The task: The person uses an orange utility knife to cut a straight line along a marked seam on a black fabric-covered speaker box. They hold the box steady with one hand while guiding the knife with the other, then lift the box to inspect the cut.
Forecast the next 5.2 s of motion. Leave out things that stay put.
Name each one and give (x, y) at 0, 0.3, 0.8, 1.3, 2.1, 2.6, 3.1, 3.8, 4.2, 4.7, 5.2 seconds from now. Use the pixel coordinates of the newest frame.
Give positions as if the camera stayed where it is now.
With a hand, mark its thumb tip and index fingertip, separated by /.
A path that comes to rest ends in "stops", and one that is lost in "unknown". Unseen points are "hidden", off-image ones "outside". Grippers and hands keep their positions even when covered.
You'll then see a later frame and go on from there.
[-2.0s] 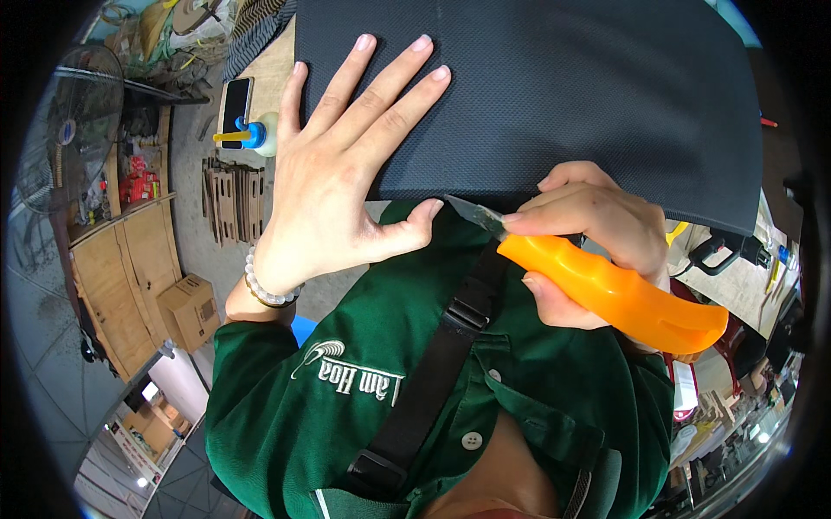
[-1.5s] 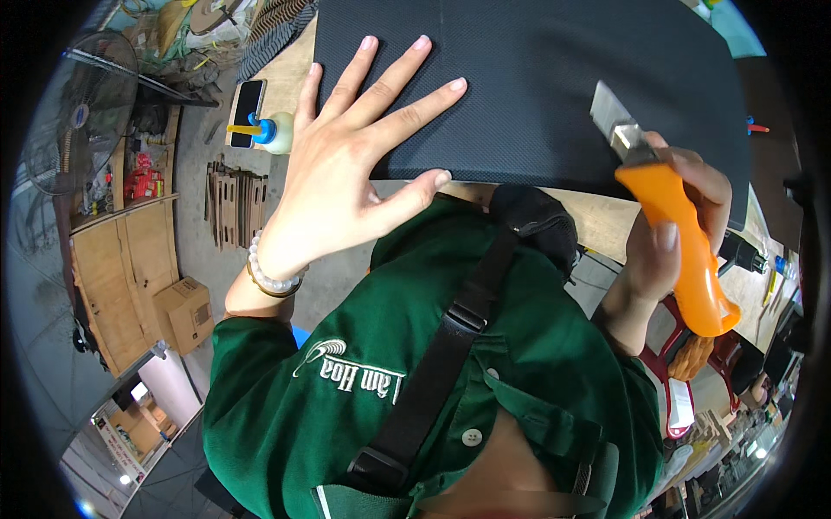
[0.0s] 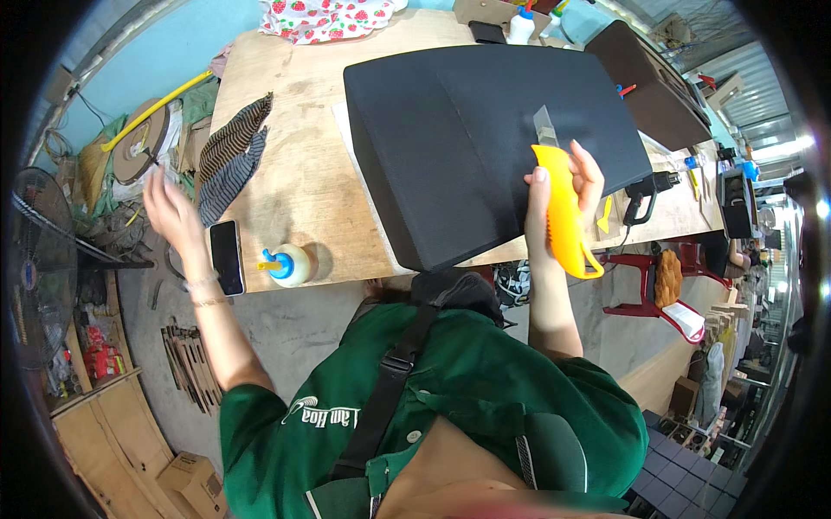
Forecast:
orange utility knife: (561, 201) (562, 198) (579, 143) (564, 148) (512, 71) (535, 98) (541, 123) (557, 138) (557, 136) (513, 67) (517, 97)
black fabric-covered speaker box: (487, 145) (490, 143) (495, 128) (499, 134) (492, 146) (482, 141) (470, 146) (476, 151) (475, 153) (465, 145) (461, 139)
left hand: (168, 182)/(161, 166) (381, 45)/(390, 50) (361, 84)/(364, 91) (368, 57)/(347, 63) (371, 101)/(361, 72) (381, 115)/(369, 87) (406, 150)/(403, 117) (414, 164)/(420, 130) (416, 174)/(427, 140) (413, 180)/(437, 144) (388, 160)/(408, 133)
right hand: (535, 171)/(574, 145) (537, 164)/(577, 143) (543, 118)/(563, 91) (531, 127)/(551, 95) (463, 87)/(451, 67) (508, 121)/(487, 96) (528, 163)/(501, 133) (536, 177)/(521, 154) (537, 173)/(516, 148) (514, 73)/(470, 60) (502, 129)/(476, 93)

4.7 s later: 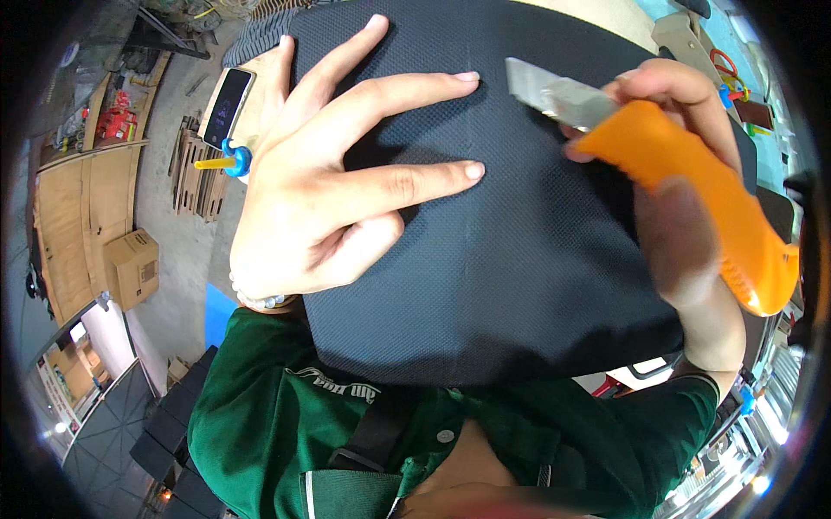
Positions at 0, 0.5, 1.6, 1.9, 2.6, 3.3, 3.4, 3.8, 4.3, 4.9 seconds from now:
orange utility knife: (678, 175) (631, 233) (611, 256) (609, 259) (611, 259) (622, 249) (622, 251) (643, 231) (653, 206) (642, 227)
black fabric-covered speaker box: (506, 192) (509, 177) (509, 172) (507, 171) (510, 176) (509, 170) (507, 171) (508, 176) (510, 173) (510, 167)
left hand: (365, 203)/(450, 171) (339, 155)/(418, 122) (328, 185)/(419, 126) (337, 189)/(423, 129) (341, 190)/(422, 147) (348, 192)/(419, 151) (350, 195)/(418, 156) (347, 195)/(435, 131) (357, 199)/(453, 153) (363, 192)/(444, 164)
right hand: (670, 198)/(622, 84) (557, 247)/(570, 155) (537, 262)/(548, 174) (545, 242)/(537, 176) (540, 239)/(540, 176) (555, 243)/(540, 176) (551, 238)/(540, 176) (566, 241)/(564, 162) (596, 265)/(602, 129) (534, 281)/(564, 146)

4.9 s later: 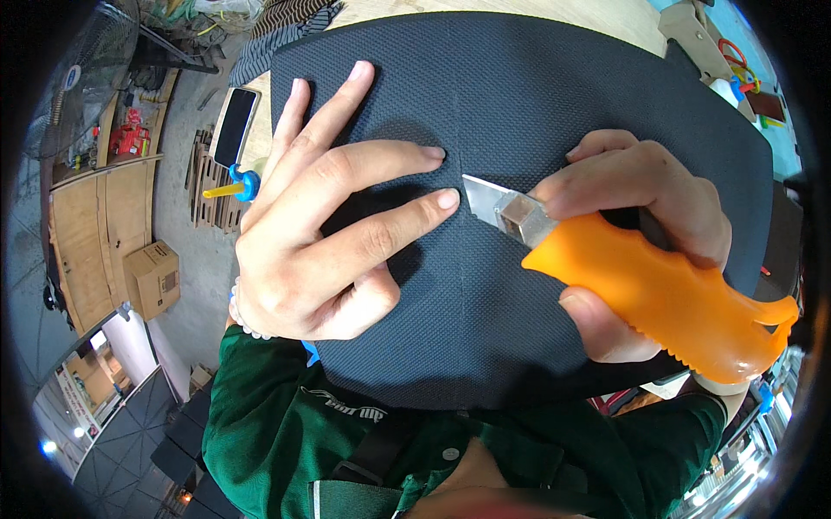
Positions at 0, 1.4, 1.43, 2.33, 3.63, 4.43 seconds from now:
orange utility knife: (639, 279) (686, 185) (685, 186) (733, 213) (579, 319) (653, 257)
black fabric-covered speaker box: (506, 205) (504, 211) (503, 211) (515, 246) hidden (512, 229)
left hand: (359, 239)/(439, 204) (391, 254)/(432, 149) (393, 252)/(432, 148) (398, 245)/(457, 189) unknown
right hand: (526, 327)/(557, 194) (624, 199)/(626, 94) (623, 200)/(626, 96) (673, 133)/(626, 39) (511, 275)/(561, 229) (576, 208)/(613, 129)

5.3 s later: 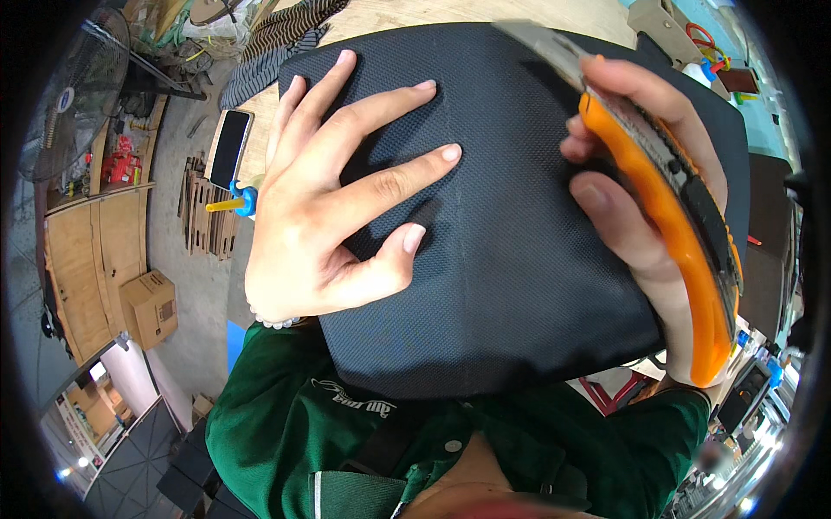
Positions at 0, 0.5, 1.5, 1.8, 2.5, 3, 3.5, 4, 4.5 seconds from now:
orange utility knife: (665, 195) (641, 165) (615, 127) (618, 134) (627, 145) (615, 150) (617, 141) (620, 137) (614, 163)
black fabric-covered speaker box: (501, 208) (497, 204) (491, 202) (491, 201) (490, 196) (487, 189) (489, 185) stops
left hand: (409, 230)/(435, 156) (386, 196)/(407, 161) (358, 186)/(403, 142) (361, 190)/(406, 140) (386, 215)/(425, 149) (385, 225)/(422, 172) (389, 193)/(379, 174) (396, 192)/(378, 174) (398, 197)/(387, 144)
right hand: (564, 176)/(569, 66) (582, 164)/(553, 104) (580, 102)/(534, 97) (564, 125)/(527, 105) (582, 127)/(544, 107) (565, 145)/(541, 132) (564, 132)/(532, 118) (575, 136)/(537, 126) (540, 161)/(522, 126)

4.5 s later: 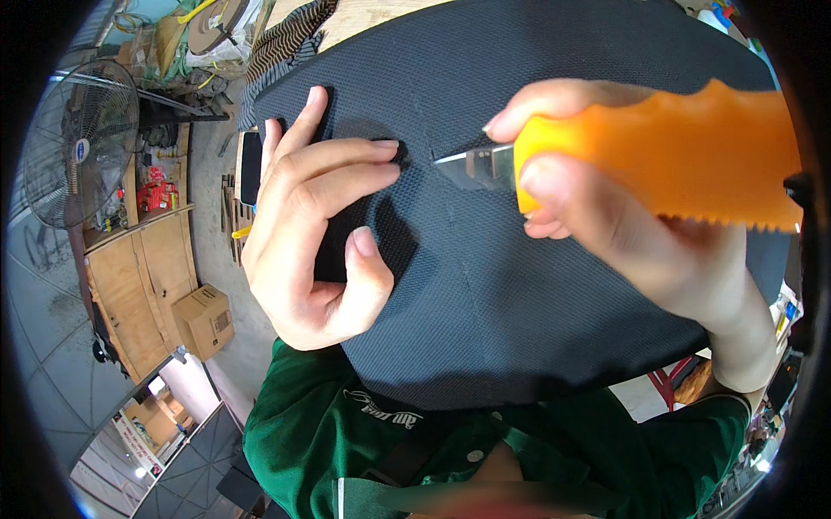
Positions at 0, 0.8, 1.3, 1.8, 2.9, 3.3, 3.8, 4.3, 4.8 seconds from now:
orange utility knife: (643, 156) (686, 56) (656, 44) (658, 47) (668, 48) stops
left hand: (391, 228)/(379, 163) (402, 251)/(412, 158) (400, 277)/(394, 157) (406, 294)/(402, 159) (400, 283)/(403, 167) (412, 268)/(409, 157) (406, 285)/(416, 157) (406, 291)/(414, 168) (395, 313)/(427, 180)
right hand: (550, 165)/(525, 120) (684, 35)/(616, 31) (697, 51)/(634, 40) (697, 51)/(638, 38) (691, 42)/(638, 27) (685, 44)/(632, 29) stops

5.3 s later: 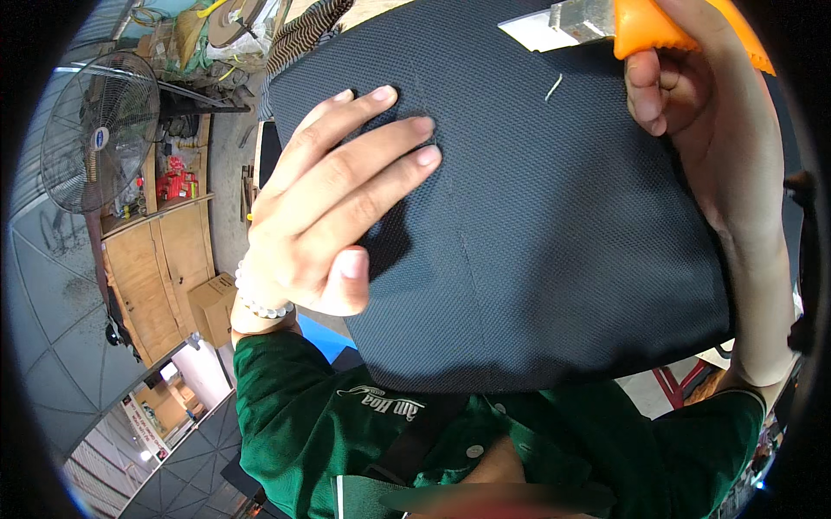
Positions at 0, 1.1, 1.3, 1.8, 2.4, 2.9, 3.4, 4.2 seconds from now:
orange utility knife: (660, 23) (688, 10) (743, 54) (634, 259) (585, 282) (549, 300) (523, 308) (561, 319)
black fabric-covered speaker box: (509, 182) (502, 178) (515, 198) (504, 217) (510, 209) (507, 202) (503, 205) hidden
left hand: (384, 280)/(425, 156) (393, 272)/(412, 120) (385, 243)/(430, 145) (360, 194)/(407, 88) (349, 186)/(395, 93) (349, 185)/(398, 86) (348, 183)/(399, 95) unknown
right hand: (673, 22)/(629, 12) (668, 10)/(626, 2) outside (520, 165)/(502, 90) (498, 166)/(480, 108) (478, 177)/(462, 119) (476, 187)/(448, 138) (493, 194)/(498, 140)

